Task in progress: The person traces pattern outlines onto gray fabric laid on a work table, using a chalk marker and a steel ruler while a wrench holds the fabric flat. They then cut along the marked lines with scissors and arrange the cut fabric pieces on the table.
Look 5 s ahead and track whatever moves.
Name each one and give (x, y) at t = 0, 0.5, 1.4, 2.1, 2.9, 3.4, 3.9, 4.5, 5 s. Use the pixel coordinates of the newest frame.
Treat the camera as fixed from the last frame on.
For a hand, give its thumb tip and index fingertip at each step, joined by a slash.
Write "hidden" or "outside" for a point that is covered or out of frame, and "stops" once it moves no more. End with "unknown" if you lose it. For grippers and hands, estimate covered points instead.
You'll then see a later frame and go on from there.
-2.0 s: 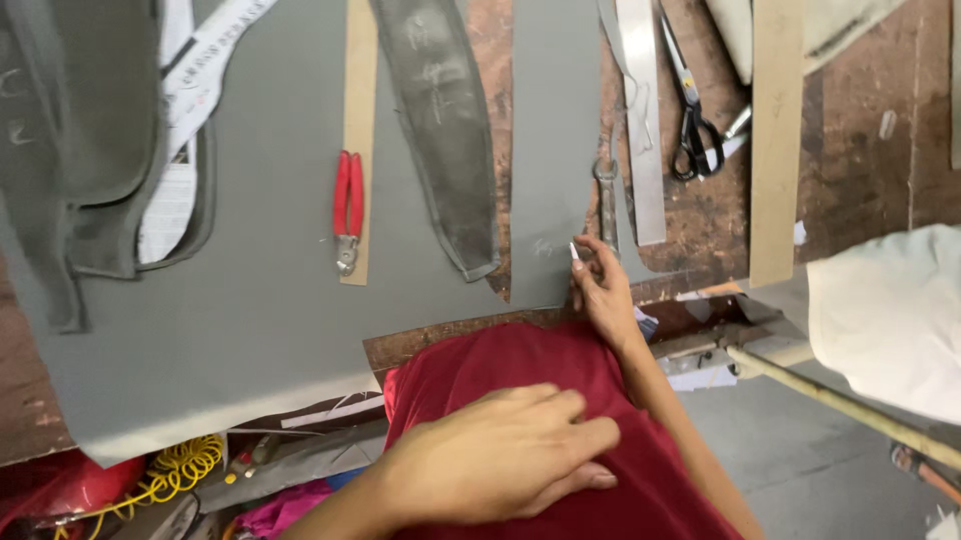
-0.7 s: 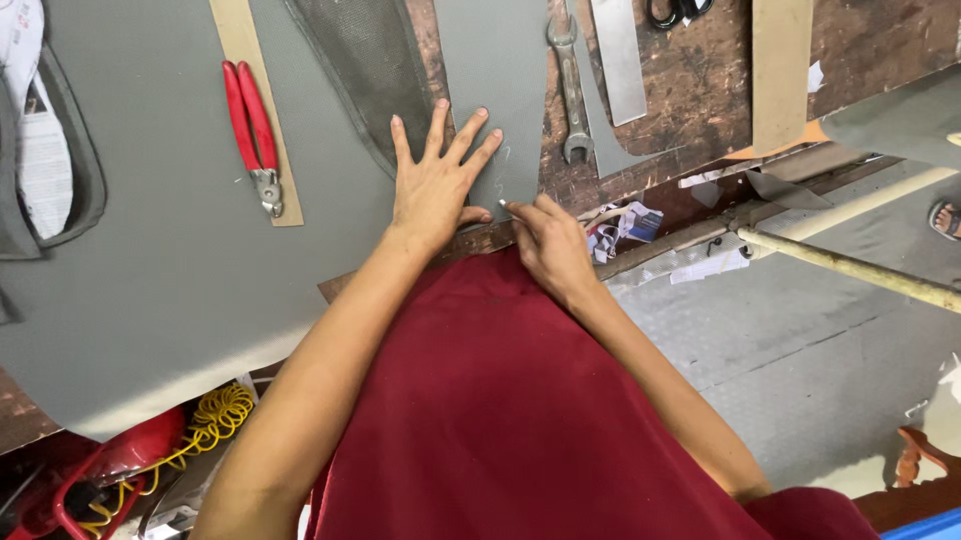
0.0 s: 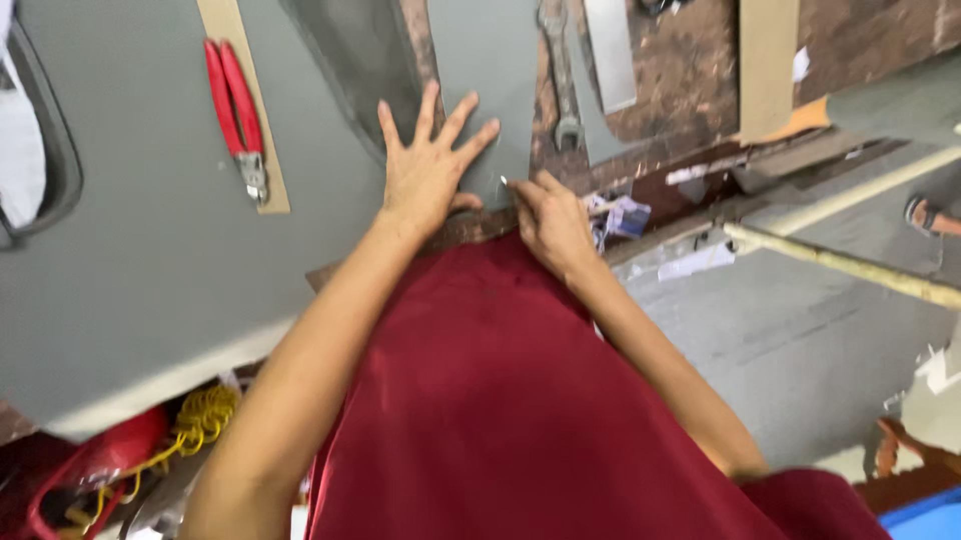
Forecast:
white chalk stick: (505, 181) (596, 145) (453, 110) outside outside outside outside outside outside
left hand: (474, 211)/(497, 124) (478, 208)/(487, 123) (349, 31)/outside (352, 36)/outside (353, 36)/outside (334, 11)/outside (330, 2)/outside outside outside
right hand: (519, 202)/(508, 186) (601, 163)/(599, 137) (465, 126)/(442, 97) outside outside outside outside outside outside

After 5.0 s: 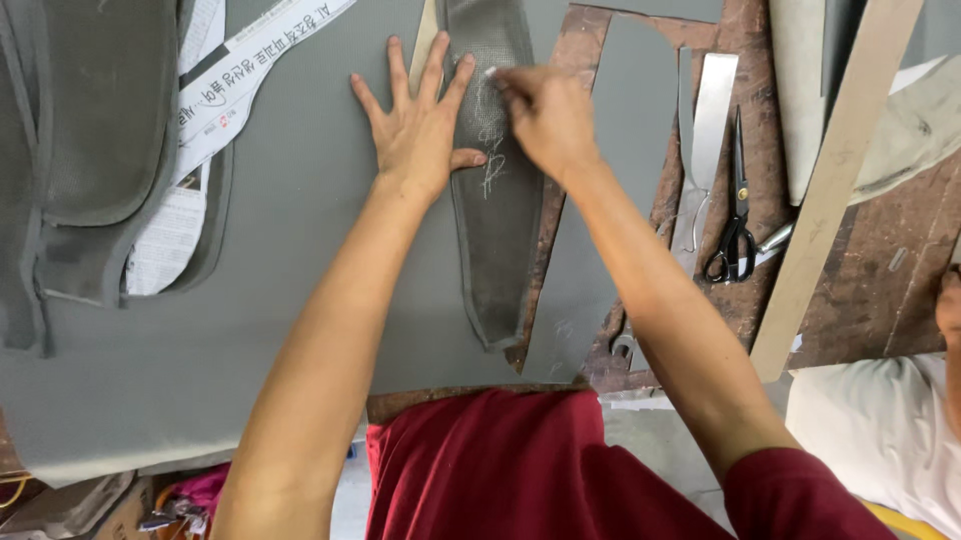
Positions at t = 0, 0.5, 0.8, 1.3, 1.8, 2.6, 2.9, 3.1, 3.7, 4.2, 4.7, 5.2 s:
white chalk stick: (493, 75) (505, 92) (527, 148) (566, 246) (607, 250) (531, 356) (579, 378) (593, 386) (582, 366) (569, 365) outside outside
dark gray fabric panel with bold chalk scribbles: (494, 158) (494, 158) (494, 158) (503, 163) (569, 130) (484, 223) (530, 254) (538, 263) (495, 246) (474, 145) outside outside
left hand: (480, 168)/(468, 59) (480, 168)/(468, 58) (481, 152)/(454, 52) (497, 100)/(462, 46) (522, 128)/(523, 116) (463, 294)/(470, 259) (519, 311)/(525, 280) (536, 329)/(542, 286) (520, 331)/(492, 264) (494, 127)/(440, 58) unknown
right hand: (508, 92)/(496, 74) (515, 115)/(500, 98) (537, 166)/(536, 132) (554, 270)/(556, 243) (588, 271)/(589, 247) (502, 371)/(512, 368) (551, 392)/(541, 375) (565, 398)/(552, 370) (556, 387)/(539, 349) (551, 387)/(528, 362) outside outside

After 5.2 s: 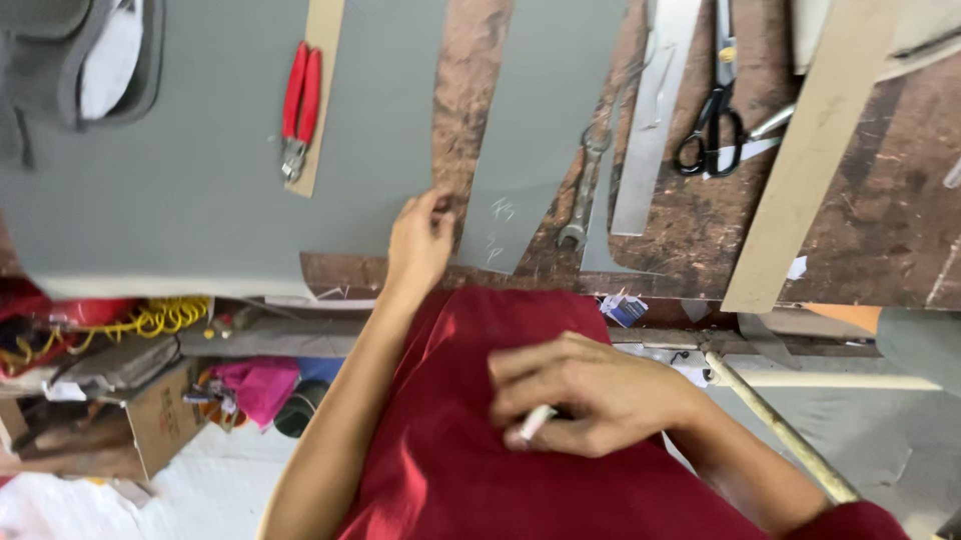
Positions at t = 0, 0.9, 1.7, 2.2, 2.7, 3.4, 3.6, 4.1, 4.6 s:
white chalk stick: (535, 423) (467, 434) (376, 178) stops
wide curved dark gray fabric panel: (45, 15) (45, 15) outside outside outside stops
long dark gray fabric panel with square end: (45, 83) (45, 83) (45, 83) (45, 83) outside outside stops
narrow curved dark gray fabric panel: hidden hidden hidden hidden hidden outside (134, 28) outside outside
left hand: (451, 214)/(448, 189) (327, 217)/(319, 195) outside outside (129, 11)/outside outside outside outside outside
right hand: (522, 448)/(521, 435) (434, 463)/(435, 439) (367, 175)/(375, 148) (362, 171)/(375, 148) stops

